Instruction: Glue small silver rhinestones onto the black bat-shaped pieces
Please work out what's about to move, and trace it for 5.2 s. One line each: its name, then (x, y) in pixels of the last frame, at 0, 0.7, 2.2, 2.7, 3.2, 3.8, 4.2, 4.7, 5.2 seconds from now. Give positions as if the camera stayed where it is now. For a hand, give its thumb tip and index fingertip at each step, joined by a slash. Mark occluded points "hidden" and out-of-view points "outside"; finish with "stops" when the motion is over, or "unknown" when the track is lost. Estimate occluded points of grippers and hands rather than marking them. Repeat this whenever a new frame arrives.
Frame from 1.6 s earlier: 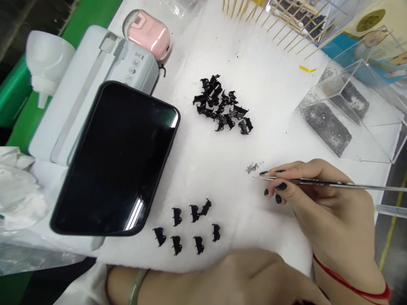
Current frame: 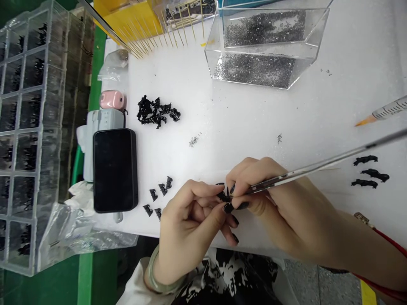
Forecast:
metal tweezers with yellow end: (321, 165) (322, 147) outside outside (402, 108) (387, 108) (379, 114) (379, 109) (376, 109)
black bat-shaped piece: (225, 197) (225, 198) (226, 204) (228, 208) (229, 208) (230, 205) stops
left hand: (225, 202)/(220, 196) (226, 198)/(222, 195) (224, 206)/(228, 199) (229, 207)/(227, 206) (226, 211)/(229, 206) (226, 207)/(229, 201) stops
right hand: (240, 192)/(238, 207) (238, 188)/(241, 204) (297, 129)/(302, 130) (298, 135)/(293, 140) (304, 140)/(289, 145) (302, 136)/(288, 145) (303, 139)/(290, 146) (299, 135)/(288, 144) (298, 137)/(286, 145)

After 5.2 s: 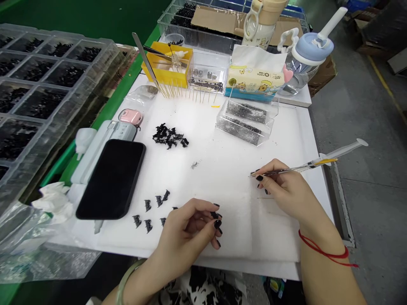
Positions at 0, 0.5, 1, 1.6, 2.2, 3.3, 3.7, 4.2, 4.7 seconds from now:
metal tweezers with yellow end: (294, 169) (293, 169) (294, 169) (299, 168) (272, 195) (272, 210) (272, 198) (272, 194) (271, 191)
left hand: (212, 219)/(216, 213) (212, 218)/(217, 213) (214, 218)/(218, 212) (215, 220)/(217, 214) (214, 214)/(209, 214) (219, 216)/(204, 221) (221, 214)/(204, 218) (218, 214)/(206, 220) (215, 216)/(206, 221)
right hand: (261, 176)/(255, 179) (260, 175)/(254, 181) (261, 175)/(254, 181) (259, 175)/(257, 179) (232, 205)/(234, 207) (226, 215)/(228, 216) (228, 210)/(231, 210) (228, 207)/(230, 211) (227, 204)/(231, 212)

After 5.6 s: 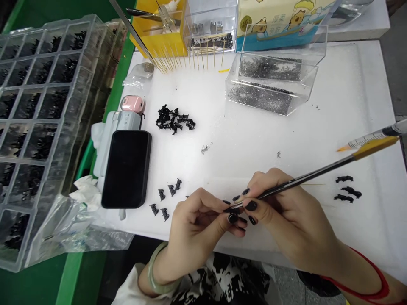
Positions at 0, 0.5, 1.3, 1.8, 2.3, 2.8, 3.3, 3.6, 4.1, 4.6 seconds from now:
metal tweezers with yellow end: (313, 175) (294, 169) (294, 168) (307, 172) (311, 177) (357, 184) (230, 240) (236, 214) (341, 145) hidden
black bat-shaped piece: (232, 211) (230, 208) (230, 209) (230, 208) (231, 208) (231, 209) (226, 222) (236, 209) (343, 165) (343, 165)
black bat-shaped piece: (154, 209) (154, 209) (154, 209) (154, 209) (154, 209) (154, 209) (154, 209) (154, 209) (145, 221) (146, 219)
left hand: (234, 210)/(223, 215) (231, 209)/(223, 210) (229, 209)/(224, 210) (230, 208)/(223, 211) (232, 209)/(222, 213) (230, 208)/(223, 210) (220, 213)/(205, 185) (218, 214)/(213, 186) (153, 214)/(153, 204) (149, 212)/(153, 203)
right hand: (245, 197)/(249, 207) (252, 189)/(252, 198) (251, 190)/(253, 200) (251, 196)/(254, 203) (246, 198)/(249, 207) (276, 201)/(270, 206) (243, 218)/(223, 218) (259, 201)/(236, 199) (346, 152)/(331, 150) unknown

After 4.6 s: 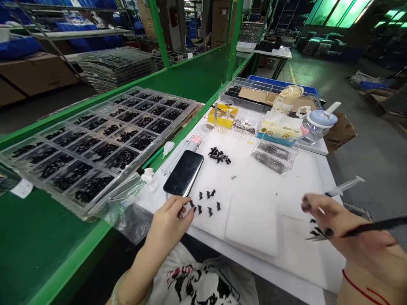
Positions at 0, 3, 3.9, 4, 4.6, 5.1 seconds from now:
metal tweezers with yellow end: (362, 229) (264, 174) (262, 170) (263, 166) (282, 202) (283, 209)
black bat-shaped piece: (184, 210) hidden hidden hidden (246, 217) (245, 216)
right hand: (371, 232)/(325, 237) (249, 182)/(246, 174) (248, 175)/(248, 172) (253, 173)/(254, 170) (260, 208)/(262, 207) (258, 215)/(264, 211)

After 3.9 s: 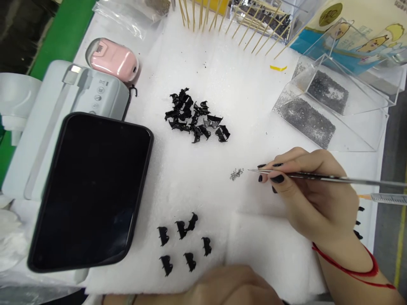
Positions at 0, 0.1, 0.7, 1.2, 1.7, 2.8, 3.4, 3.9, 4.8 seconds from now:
metal tweezers with yellow end: (329, 179) (343, 172) (364, 262) (360, 275) (356, 281) (357, 269) (368, 261) (363, 261) (361, 260)
right hand: (271, 171)/(279, 174) (289, 177)/(303, 181) (297, 260)/(315, 278) (293, 274)/(324, 301) (291, 273)/outside (294, 273)/(316, 291) (307, 266)/(317, 277) (305, 272)/(308, 277) (296, 268)/(310, 287)

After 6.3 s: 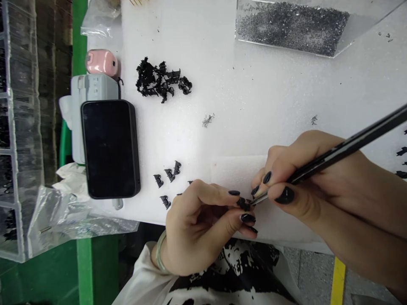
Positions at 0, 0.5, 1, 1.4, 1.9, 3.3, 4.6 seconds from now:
metal tweezers with yellow end: (331, 156) (335, 157) (341, 153) (341, 153) (339, 160) (363, 151) hidden
right hand: (261, 182)/(275, 193) (261, 183)/(276, 191) (262, 181)/(275, 193) (260, 184)/(273, 195) (261, 192)/(274, 199) (271, 191)/(280, 197) (270, 195)/(280, 203)

